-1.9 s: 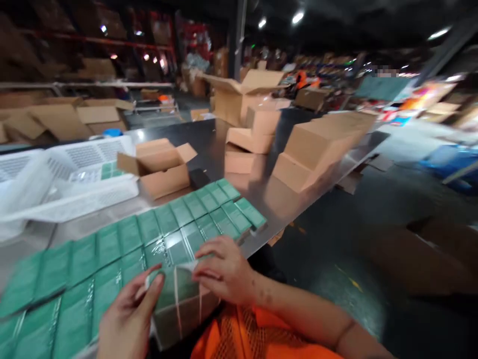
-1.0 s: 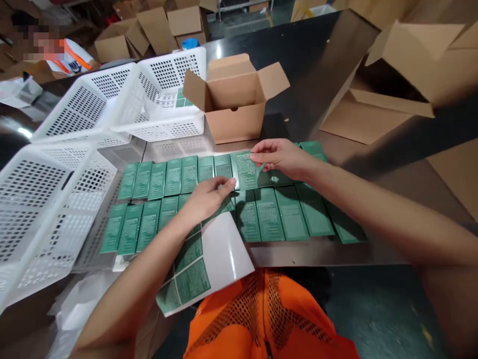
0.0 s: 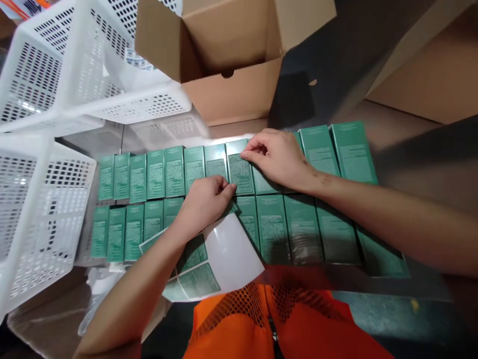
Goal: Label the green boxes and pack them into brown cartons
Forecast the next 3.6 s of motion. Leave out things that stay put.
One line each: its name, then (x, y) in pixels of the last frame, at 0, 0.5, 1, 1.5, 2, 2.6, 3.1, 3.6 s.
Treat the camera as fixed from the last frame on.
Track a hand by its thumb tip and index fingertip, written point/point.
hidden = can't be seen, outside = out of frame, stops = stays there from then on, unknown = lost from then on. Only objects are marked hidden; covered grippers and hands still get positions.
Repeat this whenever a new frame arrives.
white backing sheet of green labels: (213, 259) (204, 271) (216, 332) (211, 289) (223, 323) (242, 269) (248, 265) (213, 277)
green label sticker: hidden hidden (202, 282) outside (293, 203) (266, 171) stops
left hand: (234, 185)/(227, 198) (226, 187)/(223, 199) (164, 239)/(199, 209) (173, 268)/(166, 231) (281, 232)/(265, 223) (262, 185)/(258, 200) (260, 183)/(258, 200) (175, 179)/(191, 198)
right hand: (242, 153)/(245, 155) (235, 156)/(244, 136) (223, 264)/(224, 267) unknown

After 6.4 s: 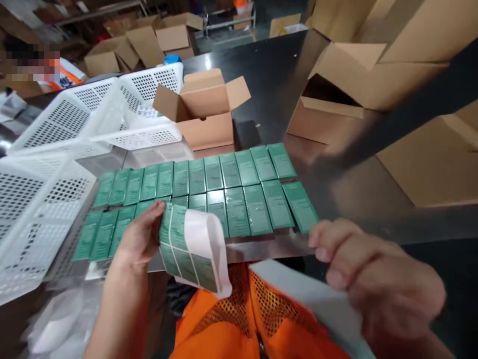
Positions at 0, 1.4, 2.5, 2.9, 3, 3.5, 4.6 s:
white backing sheet of green labels: (194, 247) (241, 300) (228, 299) (216, 278) (217, 272) (217, 223) (232, 221)
green label sticker: (306, 297) (258, 211) stops
green label sticker: hidden hidden hidden hidden hidden (216, 251) (249, 169)
left hand: (172, 203)/(166, 209) (254, 227)/(247, 239) (241, 226)/(235, 237) (203, 218)/(214, 221) (203, 218)/(207, 224) (200, 202)/(200, 207) (249, 176)/(245, 187)
right hand: (375, 308)/(338, 300) (259, 196)/(260, 197) (247, 203)/(258, 182) (261, 196)/(263, 178) (259, 196)/(263, 178) (236, 257)/(229, 262) (248, 156)/(248, 158)

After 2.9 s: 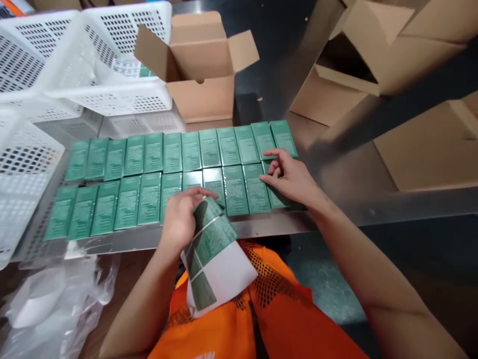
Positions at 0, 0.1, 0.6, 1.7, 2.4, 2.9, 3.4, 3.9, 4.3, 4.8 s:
white backing sheet of green labels: (215, 255) (217, 250) (217, 202) (231, 200) (233, 199) (236, 213) (185, 238) (217, 216) (210, 195) (265, 177)
green label sticker: hidden hidden (219, 229) (248, 149) (247, 149) (250, 152) (247, 144) stops
green label sticker: hidden hidden hidden hidden hidden hidden hidden (204, 207) (176, 184) (263, 182)
left hand: (200, 196)/(212, 200) (201, 197)/(205, 203) (198, 178)/(197, 184) (249, 154)/(245, 166) (248, 154)/(246, 163) (250, 144)/(245, 168) (138, 189)/(138, 199) (203, 176)/(202, 197) (174, 177)/(166, 175) (246, 155)/(233, 164)
right hand: (262, 176)/(264, 157) (261, 175)/(265, 157) (244, 236)/(234, 241) (249, 133)/(249, 135) (249, 133)/(250, 137) (247, 131)/(251, 123) (273, 119)/(269, 114) (235, 182)/(227, 189) (259, 272)/(248, 282) (269, 206)/(266, 209)

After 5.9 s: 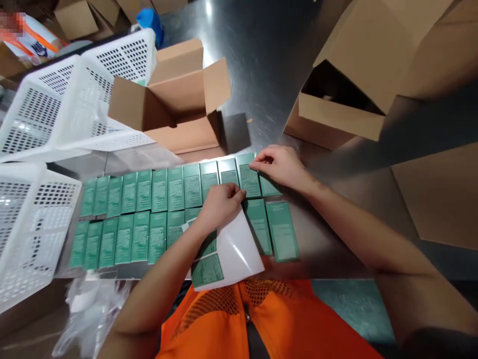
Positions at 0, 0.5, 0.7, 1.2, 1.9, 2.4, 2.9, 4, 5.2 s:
white backing sheet of green labels: (224, 249) (228, 250) (229, 251) (191, 276) (173, 259) (193, 270) (177, 305) (203, 306) (204, 284)
green label sticker: hidden hidden hidden hidden (198, 279) (221, 273) (207, 302) (238, 290) outside
green label sticker: hidden hidden hidden hidden (175, 280) (191, 269) (171, 297) (204, 283) (199, 268)
left hand: (244, 190)/(239, 201) (244, 191)/(241, 199) (242, 194)/(239, 201) (170, 202)/(173, 223) (124, 195)/(132, 199) (160, 266)/(154, 239) (138, 282)/(144, 259) (168, 272)/(164, 260) (177, 248)/(176, 244)
right hand: (250, 164)/(252, 165) (249, 167)/(252, 167) (249, 167)/(254, 148) (226, 177)/(238, 158) (199, 272)/(213, 238) (227, 255)/(237, 224) (213, 316)/(224, 276) (242, 291)/(243, 257) outside

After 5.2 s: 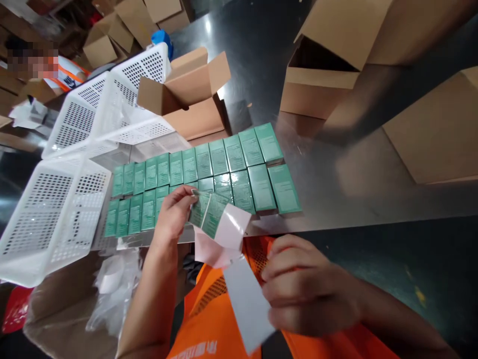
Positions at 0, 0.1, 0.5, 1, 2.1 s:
white backing sheet of green labels: (219, 227) (210, 233) (227, 263) (242, 258) (248, 260)
green label sticker: (247, 302) (279, 284) (263, 188) (260, 191) (261, 193)
green label sticker: (214, 215) (201, 215) (234, 248) (250, 241) (255, 242)
left hand: (195, 197)/(195, 196) (189, 193)/(190, 197) (256, 202)/(253, 198) (256, 199)/(251, 210) (257, 201)/(253, 208)
right hand: (273, 309)/(274, 336) (305, 284)/(299, 290) (268, 180)/(273, 181) (262, 178)/(267, 177) (261, 180)/(267, 178)

